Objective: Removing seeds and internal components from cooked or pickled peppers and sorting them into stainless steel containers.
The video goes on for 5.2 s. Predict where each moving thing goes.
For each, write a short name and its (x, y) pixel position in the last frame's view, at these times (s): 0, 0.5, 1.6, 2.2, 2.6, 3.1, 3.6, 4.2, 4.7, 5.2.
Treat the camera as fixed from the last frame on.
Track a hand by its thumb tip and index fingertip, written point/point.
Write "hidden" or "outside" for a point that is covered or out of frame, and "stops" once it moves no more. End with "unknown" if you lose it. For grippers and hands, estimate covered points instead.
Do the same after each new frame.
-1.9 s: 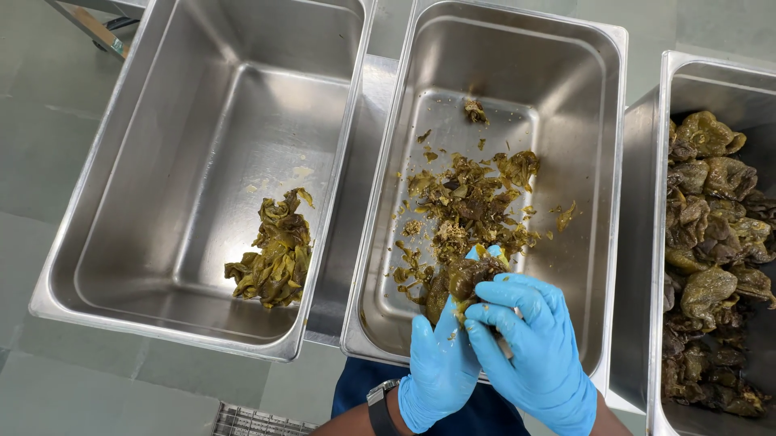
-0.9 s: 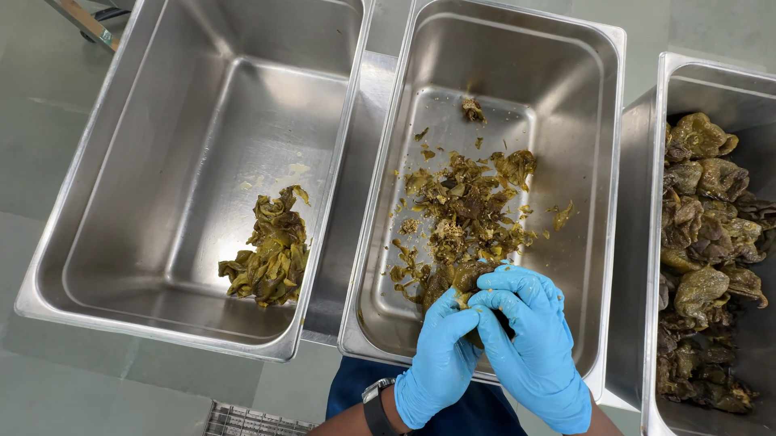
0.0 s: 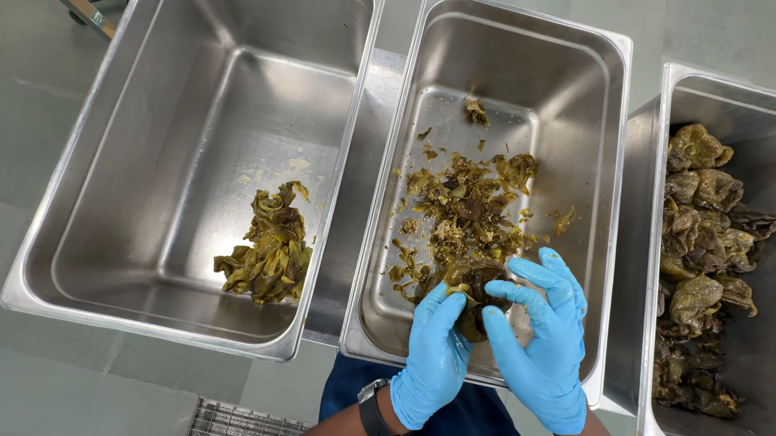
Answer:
dark green roasted pepper: (475, 294) (476, 294) (475, 288) (470, 287) (484, 277) (502, 277) (503, 354) (481, 297) stops
left hand: (456, 296)/(474, 278) (458, 293)/(480, 278) (471, 294)/(474, 272) (441, 289)/(463, 264) (428, 295)/(460, 265) (474, 331)/(464, 286) (440, 266)/(523, 269) (420, 269)/(500, 257) (468, 309)/(490, 273) (436, 280)/(498, 273)
right hand: (489, 310)/(495, 292) (480, 304)/(482, 294) (487, 305)/(489, 297) (495, 308)/(495, 296) (500, 316)/(530, 274) (537, 285)/(535, 263) (526, 331)/(508, 307) (506, 354)/(502, 325) (486, 348)/(482, 331) (482, 360)/(475, 336)

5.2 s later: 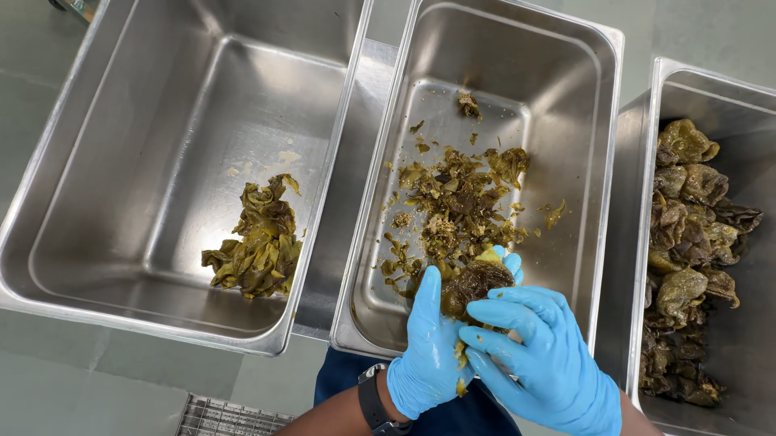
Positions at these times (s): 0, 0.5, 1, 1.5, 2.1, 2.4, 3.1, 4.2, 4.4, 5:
left hand: (430, 273)/(492, 267) (441, 281)/(499, 277) (441, 275)/(499, 267) (445, 274)/(500, 273) (450, 292)/(490, 267) (450, 306)/(480, 274) (442, 296)/(484, 261) (410, 266)/(488, 253) (439, 296)/(483, 261) (419, 278)/(479, 253)
right hand: (474, 354)/(469, 330) (471, 347)/(468, 333) (473, 354)/(469, 331) (468, 352)/(466, 337) (497, 334)/(490, 308) (483, 341)/(488, 319) (495, 349)/(491, 329) (502, 366)/(495, 358) (518, 370)/(521, 365) (525, 359)/(513, 356)

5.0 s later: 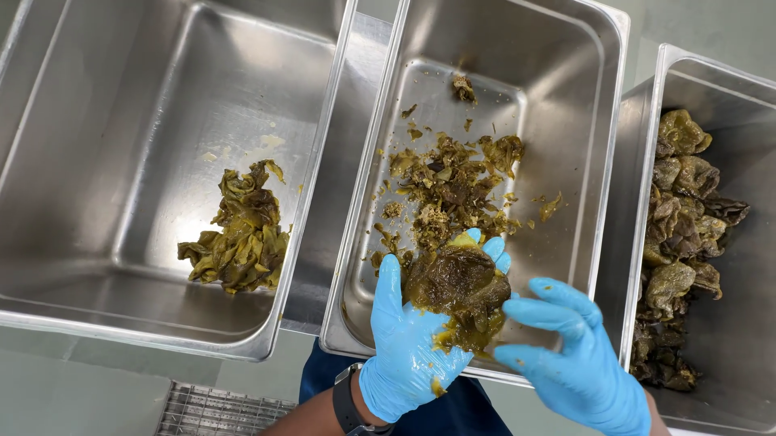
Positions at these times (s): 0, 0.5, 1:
left hand: (405, 275)/(469, 247) (378, 255)/(464, 230) (396, 256)/(469, 239)
right hand: (513, 353)/(502, 352) (499, 340)/(508, 296) (503, 309)/(503, 294)

